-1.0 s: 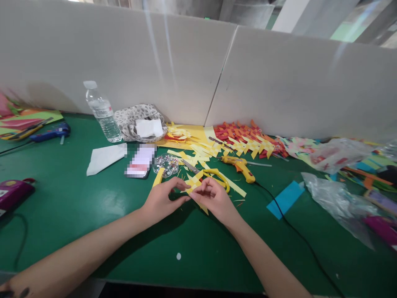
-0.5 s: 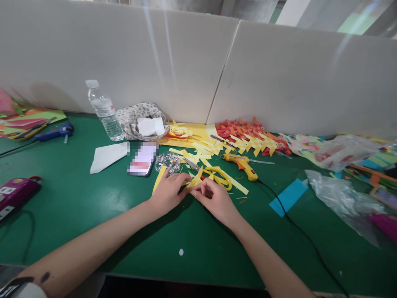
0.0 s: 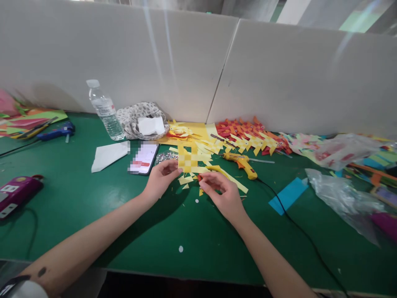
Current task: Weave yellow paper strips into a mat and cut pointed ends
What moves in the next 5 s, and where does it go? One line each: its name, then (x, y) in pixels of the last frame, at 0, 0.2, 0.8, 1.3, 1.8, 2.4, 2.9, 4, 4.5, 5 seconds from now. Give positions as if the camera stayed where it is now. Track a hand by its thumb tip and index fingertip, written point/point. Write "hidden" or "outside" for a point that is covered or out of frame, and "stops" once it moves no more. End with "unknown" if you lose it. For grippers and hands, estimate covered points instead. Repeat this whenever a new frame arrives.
woven yellow paper mat: (189, 159) (193, 165) (195, 173) (194, 173) (196, 175) (193, 173) (196, 174) (200, 176) (193, 169) (190, 168)
left hand: (184, 171)/(180, 165) (188, 174)/(185, 172) (193, 187)/(192, 179) (193, 189)/(182, 187) (193, 190)/(184, 187) (191, 185)/(187, 180) (188, 178)/(182, 174) (182, 169)/(179, 173) (182, 176)/(177, 173) (186, 185)/(185, 182)
right hand: (201, 183)/(202, 179) (203, 181)/(198, 179) (199, 190)/(189, 186) (199, 191)/(189, 187) (201, 193)/(188, 187) (207, 187)/(203, 172) (201, 184)/(210, 166) (213, 175)/(220, 163) (199, 169)/(200, 161) (205, 147)/(207, 143)

